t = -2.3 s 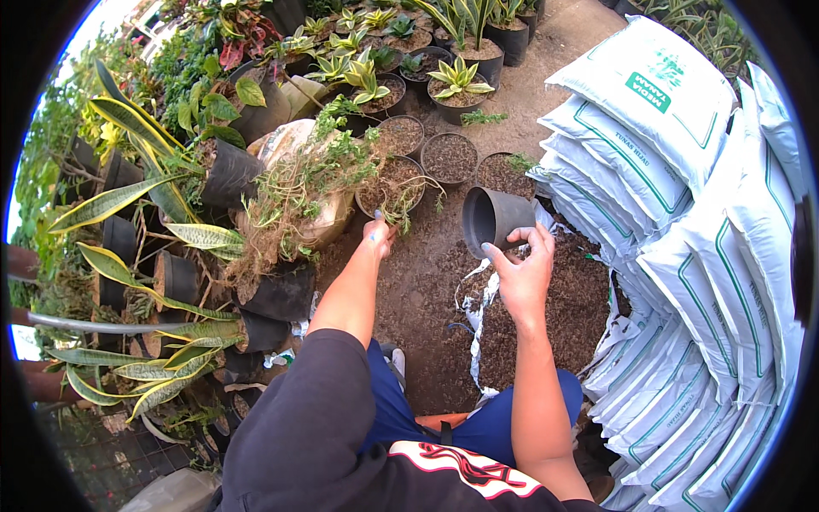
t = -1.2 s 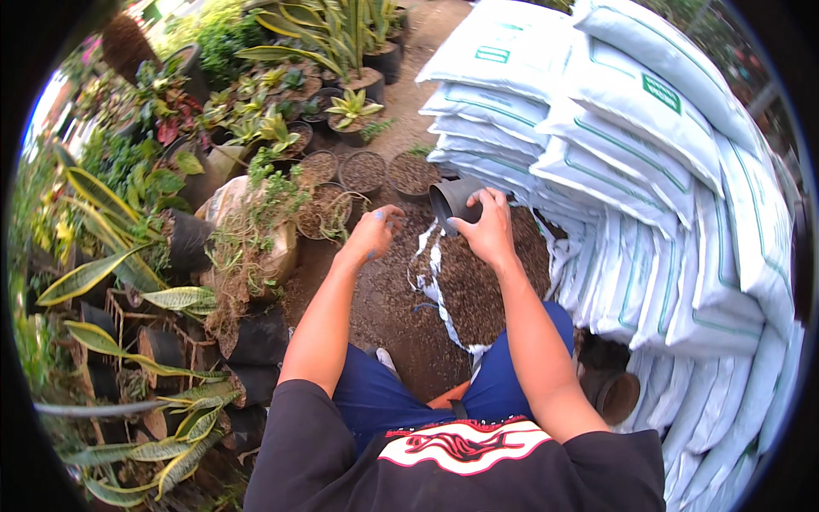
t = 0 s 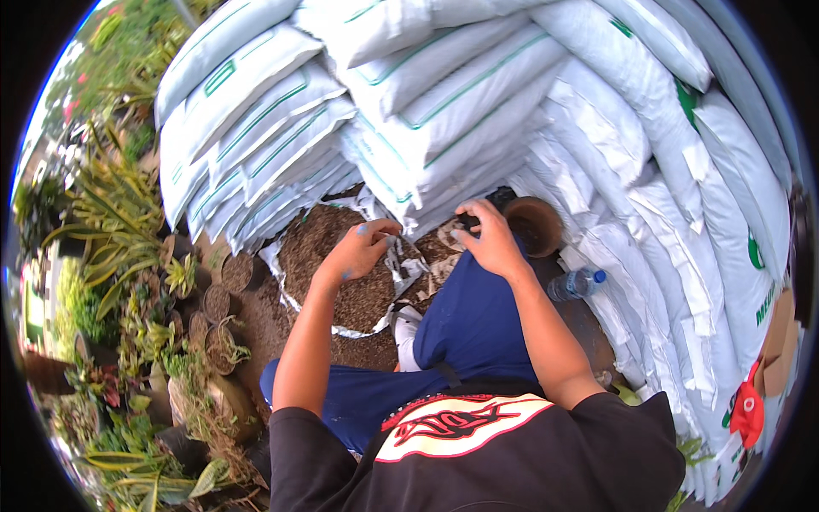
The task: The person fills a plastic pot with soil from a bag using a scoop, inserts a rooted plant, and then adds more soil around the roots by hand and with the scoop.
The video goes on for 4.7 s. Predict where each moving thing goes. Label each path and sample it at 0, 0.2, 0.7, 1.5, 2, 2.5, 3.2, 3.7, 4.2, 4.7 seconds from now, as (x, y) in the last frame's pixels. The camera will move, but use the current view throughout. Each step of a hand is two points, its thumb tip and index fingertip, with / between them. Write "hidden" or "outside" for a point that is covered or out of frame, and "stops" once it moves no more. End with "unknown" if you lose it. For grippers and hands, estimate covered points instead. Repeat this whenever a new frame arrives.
brown plastic flower pot: (531, 227) (531, 227) (531, 225) (529, 229) (536, 223) (559, 222) (393, 284) (321, 363) (313, 358) (312, 358)
left hand: (391, 240)/(399, 227) (461, 227)/(469, 217) (542, 244)/(548, 231) (523, 259)/(523, 258) (529, 257)/(538, 252) (538, 253)/(548, 250) (361, 341)/(371, 328) (290, 400)/(276, 379) (288, 387)/(276, 365) (283, 380)/(279, 360)
right hand: (461, 234)/(463, 215) (530, 231)/(537, 217) (544, 262)/(550, 250) (539, 267)/(538, 255) (532, 276)/(539, 257) (574, 244)/(557, 250) (434, 295)/(429, 292) (349, 353)/(348, 348) (344, 339)/(343, 332) (302, 301)/(291, 287)

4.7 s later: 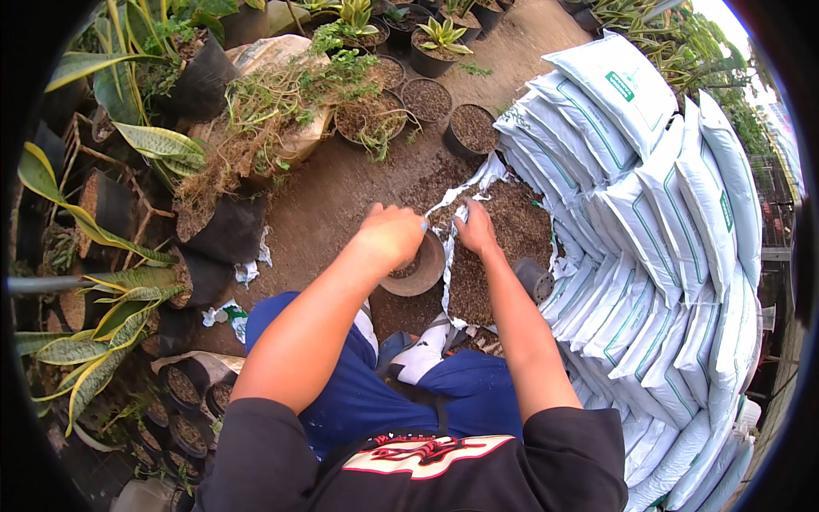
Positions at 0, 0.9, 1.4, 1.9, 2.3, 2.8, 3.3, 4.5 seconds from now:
small black plastic pot (scoop): (532, 279) (532, 279) (532, 279) (526, 278) (532, 278) (523, 306) (503, 302) (586, 256)
left hand: (394, 251)/(415, 234) (400, 236)/(421, 221) (402, 239)/(431, 226) (410, 248)/(440, 238) (430, 248)/(452, 239) (430, 250)/(446, 238) (471, 259)/(487, 247) (491, 242)/(515, 238)
right hand: (456, 218)/(466, 200) (436, 226)/(430, 220) (473, 239)/(464, 230) (528, 270)/(536, 249) (530, 287)/(555, 270) (523, 312)/(540, 313) (512, 291)/(524, 301) (570, 280)/(605, 247)

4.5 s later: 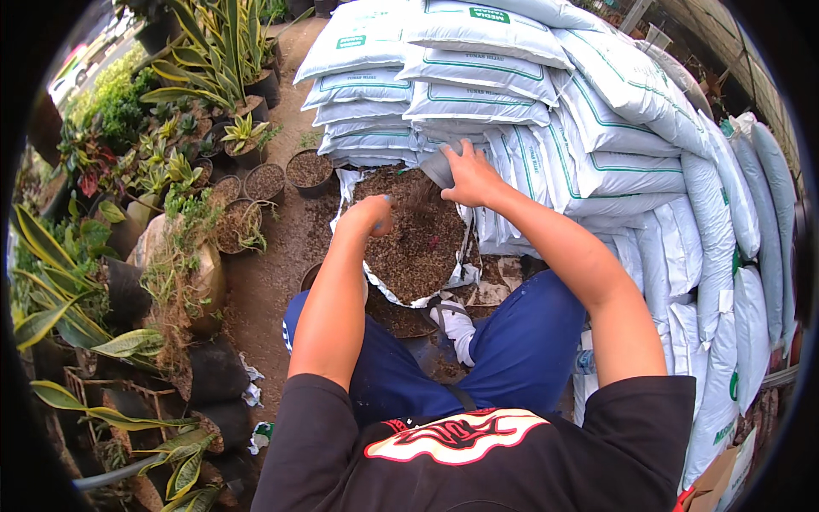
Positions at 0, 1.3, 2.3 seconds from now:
small black plastic pot (scoop): (442, 166) (422, 181) (443, 194)
left hand: (369, 229)/(391, 209) (400, 184)/(393, 181) (394, 204)/(379, 193)
right hand: (446, 194)/(447, 146) (419, 201)/(433, 173) (437, 213)/(457, 186)

